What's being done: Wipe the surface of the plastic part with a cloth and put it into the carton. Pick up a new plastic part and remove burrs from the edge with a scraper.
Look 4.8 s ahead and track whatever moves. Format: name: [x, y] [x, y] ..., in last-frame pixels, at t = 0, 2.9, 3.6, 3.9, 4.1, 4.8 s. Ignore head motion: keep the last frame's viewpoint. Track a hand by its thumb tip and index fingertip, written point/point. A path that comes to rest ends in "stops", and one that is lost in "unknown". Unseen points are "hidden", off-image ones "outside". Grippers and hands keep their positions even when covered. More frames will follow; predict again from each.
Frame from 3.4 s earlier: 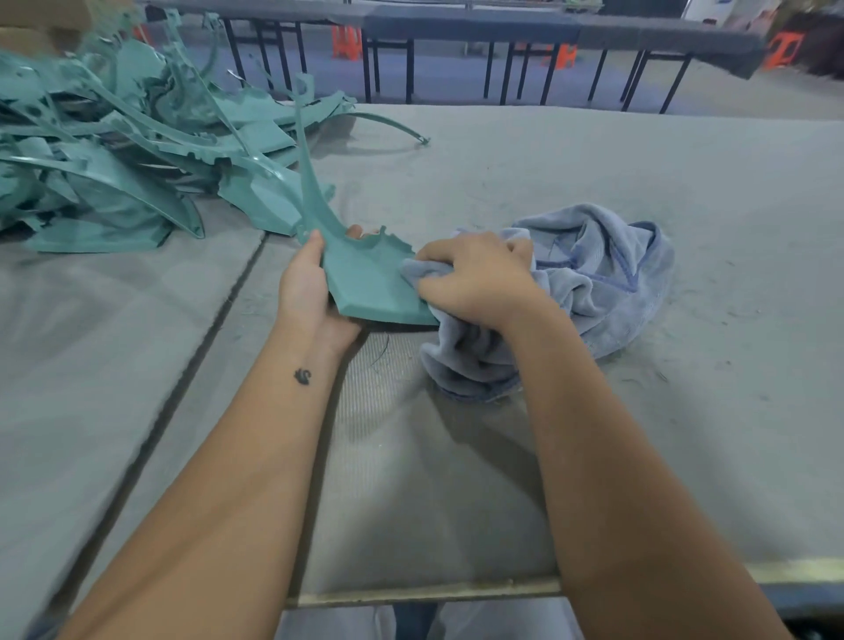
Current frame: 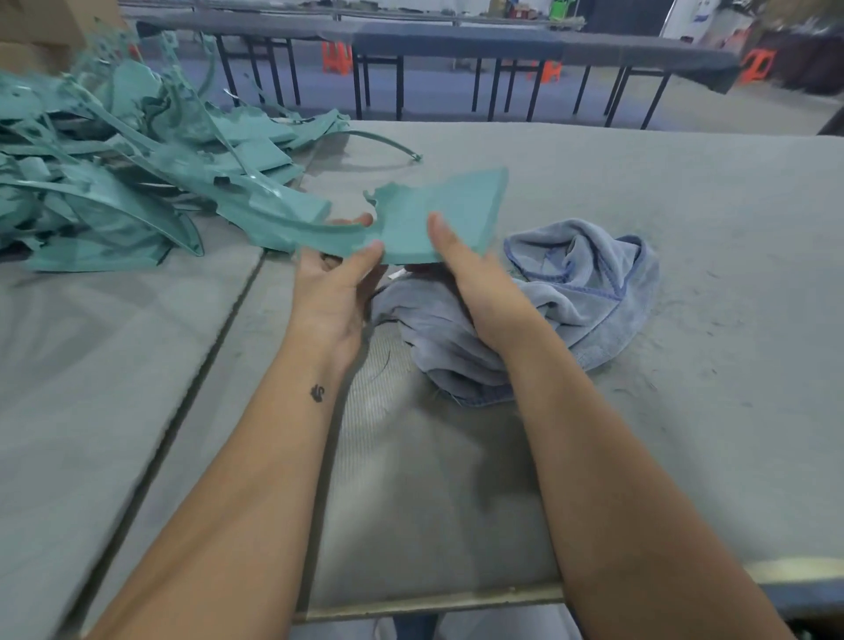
blue-grey cloth: [541, 306] [553, 302] [612, 273] [625, 276] stops
yellow-handled scraper: hidden hidden hidden [480, 272] [471, 277] [481, 230]
teal plastic part: [251, 158] [251, 158] [251, 158] [251, 158] [251, 158] [294, 182]
teal plastic part: [274, 214] [274, 214] [274, 214] [274, 214] [274, 214] [379, 244]
left hand: [378, 245]/[370, 224] [349, 267]/[362, 251] [377, 285]/[393, 274] [363, 269]/[387, 263] [341, 252]/[348, 233] [418, 294]/[389, 315]
right hand: [414, 219]/[406, 230] [416, 308]/[418, 267] [457, 240]/[455, 222] [494, 274]/[513, 276] [489, 280]/[498, 284] [453, 230]/[453, 241]

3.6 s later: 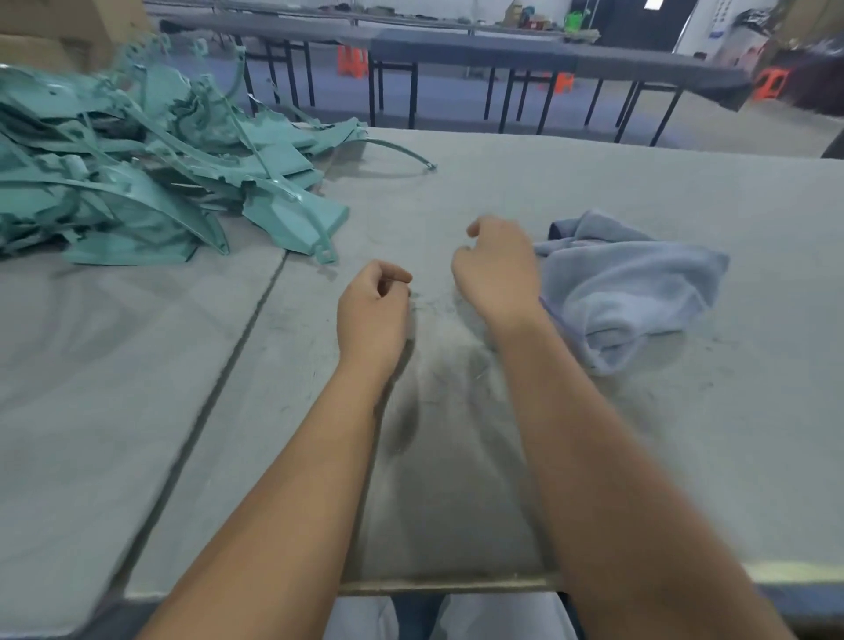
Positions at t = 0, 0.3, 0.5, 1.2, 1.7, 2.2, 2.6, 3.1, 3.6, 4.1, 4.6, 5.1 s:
yellow-handled scraper: hidden [493, 280] [483, 284] [496, 241] [470, 242] [472, 251] [501, 242] [526, 243] [510, 247] [504, 246] [545, 248] [527, 254]
teal plastic part: [273, 165] [273, 165] [273, 165] [326, 190] [340, 202] [381, 171] [446, 223] [473, 242] [470, 233] [449, 245] [479, 225] [425, 228]
teal plastic part: [295, 215] [295, 215] [295, 215] [403, 252] [416, 259] [471, 238] [522, 207] [524, 228] stops
teal plastic part: hidden hidden hidden [302, 211] [317, 227] [353, 198] [402, 236] [419, 242] [424, 222] [369, 168] [297, 188] [297, 188]
left hand: [396, 289]/[412, 279] [384, 273]/[407, 268] [362, 256]/[368, 238] [434, 299]/[407, 318] [396, 271]/[385, 251] [344, 276]/[340, 291] [362, 270]/[351, 238] [411, 267]/[407, 299] [421, 253]/[416, 259] [348, 190]/[358, 202] [397, 261]/[414, 278] [378, 273]/[411, 244]
right hand: [473, 249]/[472, 231] [506, 283]/[524, 286] [501, 288]/[509, 293] [470, 240]/[470, 250] [459, 246]/[439, 258] [463, 259]/[446, 277] [503, 232]/[472, 223] [495, 242]/[497, 264] [482, 242]/[494, 262] [478, 239]/[483, 267] [520, 236]/[516, 232] [537, 222]/[486, 238]

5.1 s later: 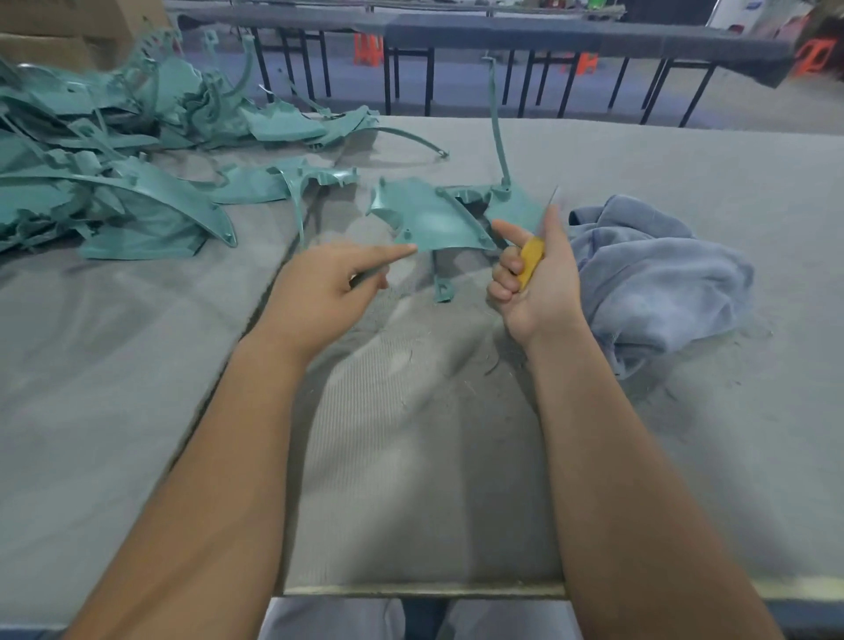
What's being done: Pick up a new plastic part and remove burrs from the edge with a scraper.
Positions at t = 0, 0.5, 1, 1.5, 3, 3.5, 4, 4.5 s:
yellow-handled scraper: [537, 244] [548, 234] [470, 250] [449, 280] [524, 262] [497, 259] [445, 268] [470, 264]
teal plastic part: [429, 218] [472, 220] [424, 208] [404, 230] [413, 237] [402, 228] stops
left hand: [380, 266]/[413, 235] [352, 243]/[380, 208] [404, 253]/[411, 242] [400, 263]/[397, 242] [391, 269]/[392, 253] [389, 261]/[393, 251] stops
right hand: [547, 209]/[493, 228] [505, 248]/[516, 252] [437, 243]/[434, 256] [448, 269]/[438, 293] [533, 243]/[506, 261] [500, 255]/[491, 263] [454, 273]/[448, 286] [475, 273]/[472, 290]

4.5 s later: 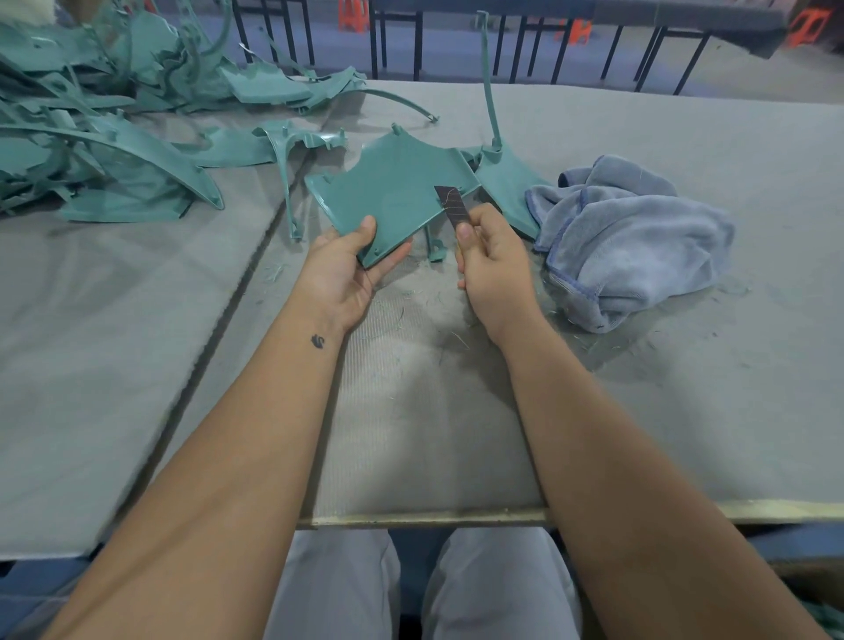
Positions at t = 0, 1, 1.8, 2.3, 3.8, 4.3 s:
yellow-handled scraper: [459, 220] [440, 227] [403, 251] [390, 263] [461, 209] [426, 213]
teal plastic part: [390, 189] [388, 184] [391, 180] [403, 176] [399, 180] [389, 169]
left hand: [375, 222]/[380, 209] [372, 221]/[379, 205] [371, 221]/[383, 207] [377, 219]/[399, 211] [376, 222]/[391, 216] [378, 209]/[390, 192]
right hand: [464, 229]/[462, 247] [444, 234]/[441, 250] [414, 255]/[408, 263] [400, 255]/[406, 276] [485, 192]/[456, 241] [435, 229]/[438, 247]

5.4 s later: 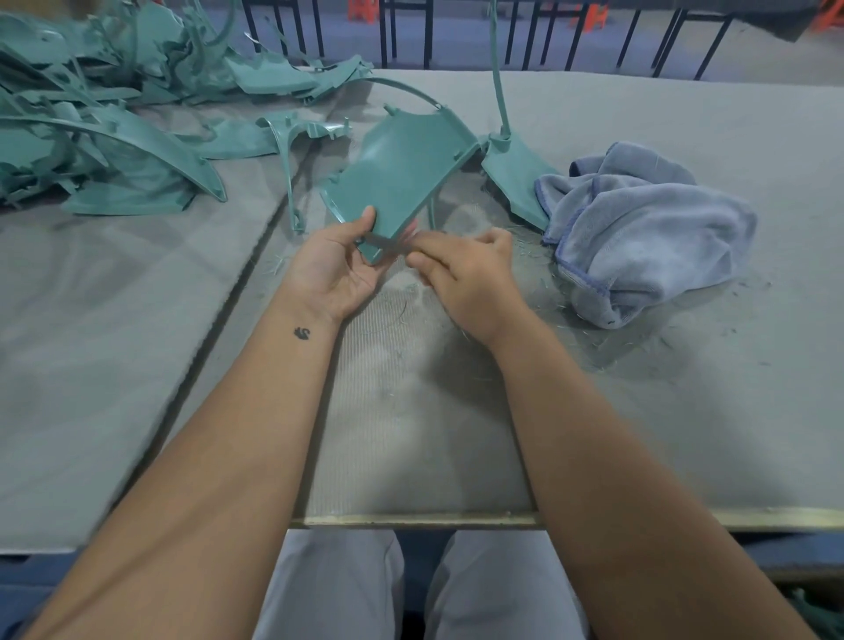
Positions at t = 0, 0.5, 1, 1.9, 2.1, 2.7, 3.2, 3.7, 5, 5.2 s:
yellow-handled scraper: [400, 247] [414, 227] [391, 251] [504, 176] [518, 175] [535, 184] [543, 199] [476, 257] [434, 208] [427, 224]
teal plastic part: [398, 172] [401, 167] [400, 163] [381, 153] [355, 169] [354, 274] [399, 126] [395, 187] [456, 136] [459, 137]
left hand: [378, 211]/[393, 195] [378, 211]/[396, 199] [375, 209]/[396, 204] [371, 180]/[345, 125] [289, 149]/[289, 149] [311, 184]/[354, 201] [395, 210]/[426, 216] [423, 209]/[425, 211] [410, 224]/[414, 234] [424, 231]/[414, 243]
right hand: [415, 241]/[397, 256] [426, 232]/[416, 255] [408, 250]/[398, 261] [497, 189]/[486, 216] [505, 187]/[506, 219] [499, 195]/[507, 207] [533, 185]/[505, 208] [486, 206]/[441, 223] [439, 221]/[428, 240] [432, 219]/[430, 246]

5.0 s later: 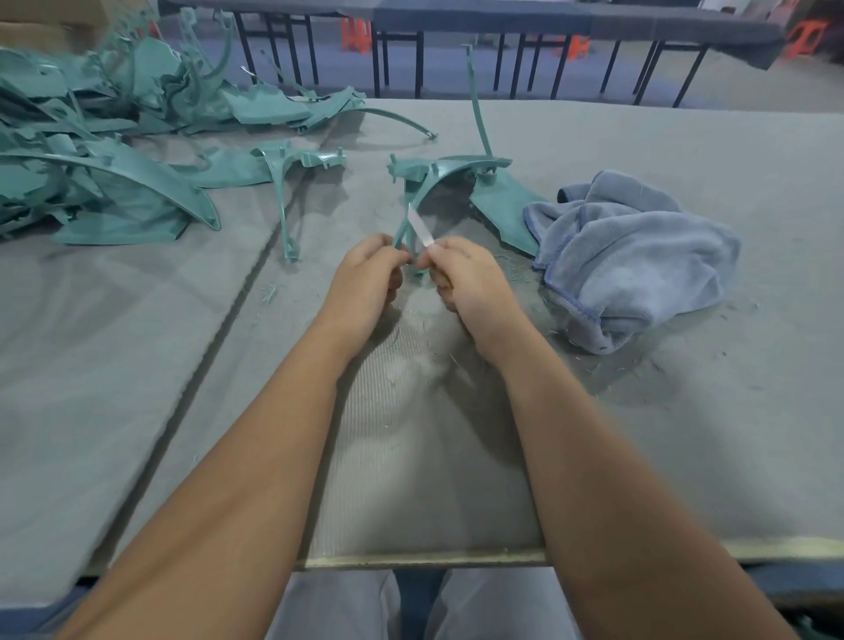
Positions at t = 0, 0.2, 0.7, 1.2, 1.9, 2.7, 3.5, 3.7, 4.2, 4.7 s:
yellow-handled scraper: [426, 238] [419, 254] [403, 251] [479, 229] [444, 252] [408, 259] [410, 248] [411, 246] [440, 242] [401, 251]
teal plastic part: [446, 169] [449, 170] [469, 171] [469, 170] [466, 169] [450, 150] [453, 165] [444, 156] [447, 167] [521, 203]
left hand: [403, 252]/[406, 263] [416, 260]/[407, 272] [432, 248]/[416, 277] [417, 240]/[421, 265] [417, 278]/[443, 263] [429, 258]/[430, 257] [432, 251]/[442, 258] [433, 249]/[428, 276] [394, 271]/[417, 265] [427, 252]/[411, 288]
right hand: [430, 249]/[420, 269] [424, 248]/[423, 275] [425, 258]/[426, 286] [481, 222]/[470, 251] [447, 234]/[438, 253] [421, 266]/[419, 282] [421, 249]/[416, 272] [422, 248]/[423, 278] [445, 231]/[445, 264] [422, 258]/[434, 287]

